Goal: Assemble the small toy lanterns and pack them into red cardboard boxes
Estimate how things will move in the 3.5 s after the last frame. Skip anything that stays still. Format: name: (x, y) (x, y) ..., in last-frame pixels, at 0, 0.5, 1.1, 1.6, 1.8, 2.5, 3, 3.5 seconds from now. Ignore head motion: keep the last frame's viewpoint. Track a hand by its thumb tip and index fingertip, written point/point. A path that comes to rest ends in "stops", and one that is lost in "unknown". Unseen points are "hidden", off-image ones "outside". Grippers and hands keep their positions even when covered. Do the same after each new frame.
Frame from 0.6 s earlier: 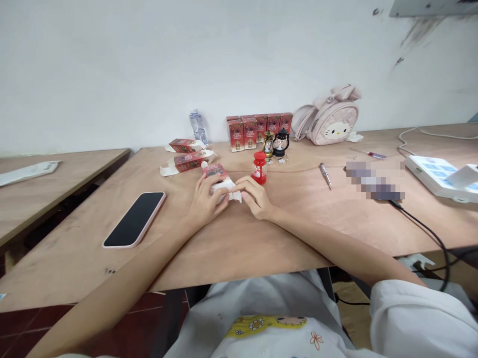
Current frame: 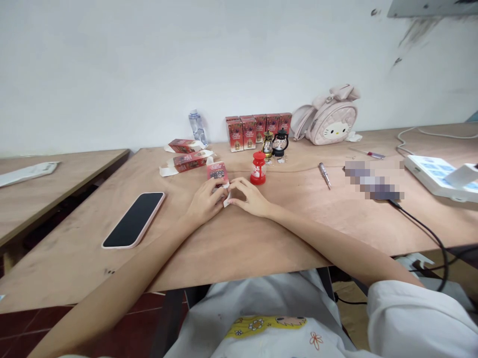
left hand: (226, 197)/(226, 196) (225, 203)/(227, 183) (224, 197)/(228, 185) stops
right hand: (228, 201)/(228, 193) (229, 198)/(235, 194) (234, 197)/(238, 193) (234, 197)/(239, 192) (234, 197)/(239, 193) (232, 195)/(238, 192) (229, 197)/(238, 187) (237, 185)/(228, 173)

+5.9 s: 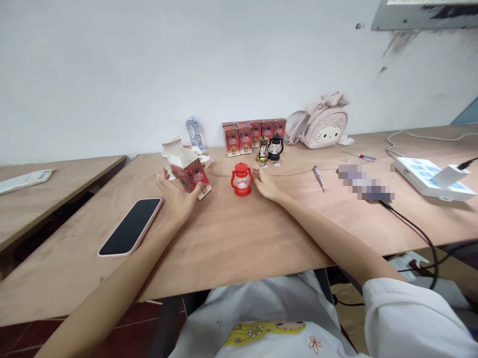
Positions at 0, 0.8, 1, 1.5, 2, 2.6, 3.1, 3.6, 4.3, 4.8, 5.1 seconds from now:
red toy lantern: (241, 180) (241, 178) (230, 175) (229, 185) (226, 183) stops
thin wire lantern handle: hidden hidden hidden hidden (251, 177) (241, 194) (236, 194) (246, 179) (242, 183) stops
left hand: (202, 184)/(169, 167) (248, 188)/(240, 179) (236, 183)/(231, 177) (215, 179)/(216, 182) (214, 177)/(214, 182) stops
right hand: (256, 180)/(250, 169) (253, 172)/(253, 171) (252, 171)/(253, 171) (253, 178)/(247, 177) (256, 176)/(251, 175) (241, 187)/(242, 187) (240, 187)/(242, 190) (245, 182)/(244, 184) (242, 186)/(241, 187) stops

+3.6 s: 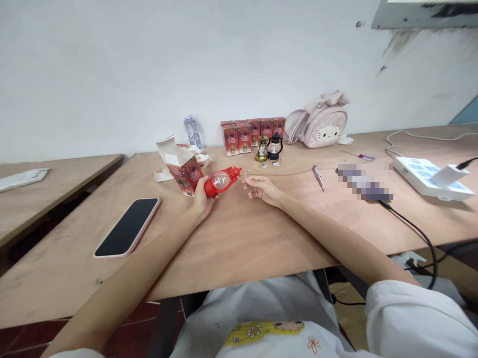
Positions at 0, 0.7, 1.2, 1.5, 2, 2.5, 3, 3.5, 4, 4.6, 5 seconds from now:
red toy lantern: (221, 181) (223, 182) (223, 182) (222, 182) (219, 183) (223, 186) (227, 188) (233, 190) (231, 191) stops
left hand: (209, 174)/(210, 180) (209, 175)/(211, 181) (209, 176)/(211, 181) (209, 176)/(211, 182) (206, 175)/(207, 182) (211, 177)/(212, 185) (217, 180)/(218, 185) (223, 187)/(220, 187) (220, 185)/(221, 187) stops
right hand: (244, 182)/(243, 184) (241, 185)/(240, 187) (242, 185)/(242, 188) (240, 186)/(240, 189) (238, 188)/(242, 193) (246, 181)/(242, 175) (248, 184)/(239, 176) (250, 179)/(247, 180) (246, 178)/(242, 182) (245, 181)/(241, 185) (245, 182)/(239, 186)

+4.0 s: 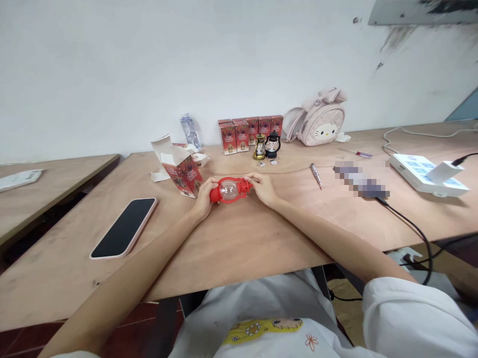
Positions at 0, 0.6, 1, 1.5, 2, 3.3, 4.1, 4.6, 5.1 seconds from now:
red cardboard box: (183, 175) (183, 175) (183, 175) (183, 175) (183, 175) (183, 175) (183, 175) (189, 174) (212, 176)
red toy lantern: (229, 190) (227, 189) (227, 191) (227, 191) (227, 191) (216, 174) (244, 177) (251, 173) (218, 144)
left hand: (217, 184)/(218, 186) (214, 182)/(215, 187) (215, 184)/(215, 187) (214, 188)/(215, 187) (215, 188)/(215, 187) (212, 178)/(205, 177) (227, 184)/(213, 167) (196, 173)/(172, 157) (224, 184)/(201, 165)
right hand: (244, 176)/(240, 181) (243, 179)/(239, 184) (243, 181)/(237, 184) (244, 179)/(244, 182) (244, 180)/(245, 181) (235, 201)/(219, 197) (244, 173)/(243, 172) (257, 162)/(249, 169) (221, 129)/(210, 136)

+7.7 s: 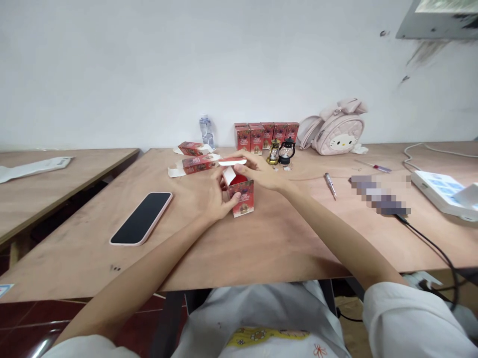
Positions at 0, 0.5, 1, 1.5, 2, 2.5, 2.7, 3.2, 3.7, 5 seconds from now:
red cardboard box: (240, 194) (242, 194) (242, 192) (264, 133) (274, 127) (270, 138) stops
gold toy lantern: (274, 152) (274, 152) (274, 152) (274, 152) (274, 152) (274, 152) (274, 152) (268, 147) (237, 179) (237, 189)
left hand: (241, 194)/(229, 168) (243, 195)/(235, 173) (245, 196)/(231, 168) (244, 203)/(244, 193) (245, 205)/(246, 194) (247, 204)/(247, 195) (247, 204)/(248, 195) (246, 203)/(248, 195) (248, 193)/(236, 173) (238, 191)/(239, 180)
right hand: (233, 167)/(223, 161) (244, 175)/(233, 172) (245, 187)/(234, 180) (263, 143)/(264, 118) (270, 118)/(274, 113) (274, 135)/(274, 126) (271, 133)/(276, 130) (267, 136)/(270, 137) (248, 154)/(239, 167) (270, 175)/(263, 167)

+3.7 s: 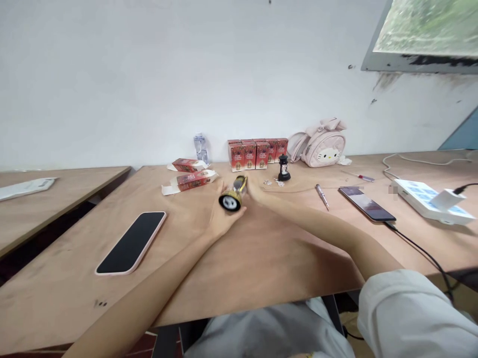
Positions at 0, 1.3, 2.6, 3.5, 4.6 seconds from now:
gold toy lantern: (234, 195) (233, 205) (239, 212) stops
left hand: (245, 208)/(232, 188) (235, 206)/(235, 195) (240, 213)/(243, 203) stops
right hand: (243, 169)/(235, 183) (265, 188)/(258, 181) (250, 215)/(245, 217) (245, 214)/(243, 213) (250, 212)/(248, 218)

